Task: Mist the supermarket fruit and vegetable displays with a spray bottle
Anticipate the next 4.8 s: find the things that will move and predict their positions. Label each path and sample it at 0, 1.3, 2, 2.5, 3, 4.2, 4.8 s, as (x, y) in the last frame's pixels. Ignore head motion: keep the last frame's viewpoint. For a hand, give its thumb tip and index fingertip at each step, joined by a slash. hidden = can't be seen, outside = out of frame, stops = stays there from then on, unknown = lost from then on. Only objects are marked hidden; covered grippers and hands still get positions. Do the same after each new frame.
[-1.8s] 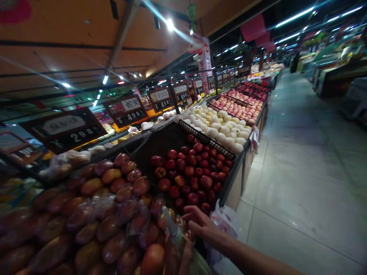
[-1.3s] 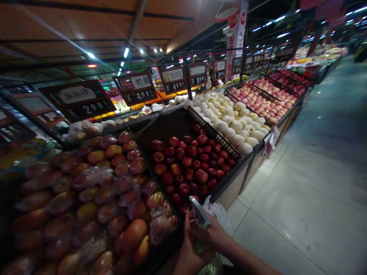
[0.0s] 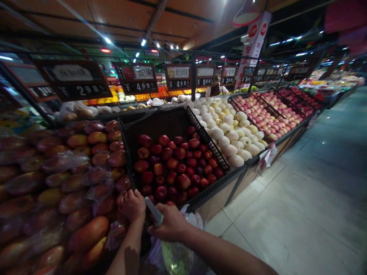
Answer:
clear yellow-green spray bottle with grey nozzle: (171, 244) (206, 174) (182, 170) (172, 168) (183, 154) (256, 201) (243, 194)
right hand: (151, 231)/(153, 222) (197, 157)/(198, 157) (170, 154)/(174, 153) (156, 156)/(161, 152) (171, 138)/(175, 139) (239, 188)/(237, 183) (232, 192)/(228, 186)

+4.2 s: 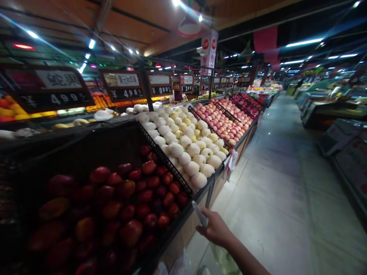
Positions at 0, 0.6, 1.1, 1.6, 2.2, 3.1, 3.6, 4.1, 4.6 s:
clear yellow-green spray bottle with grey nozzle: (219, 246) (206, 234) (224, 206) (246, 168) (232, 169) (217, 165) (228, 146) (210, 156) hidden
right hand: (200, 229)/(199, 221) (193, 238)/(189, 227) (208, 202)/(206, 196) (232, 157)/(234, 157) (216, 161)/(216, 159) (202, 159)/(202, 156) (215, 135)/(215, 137) (195, 148)/(196, 148) unknown

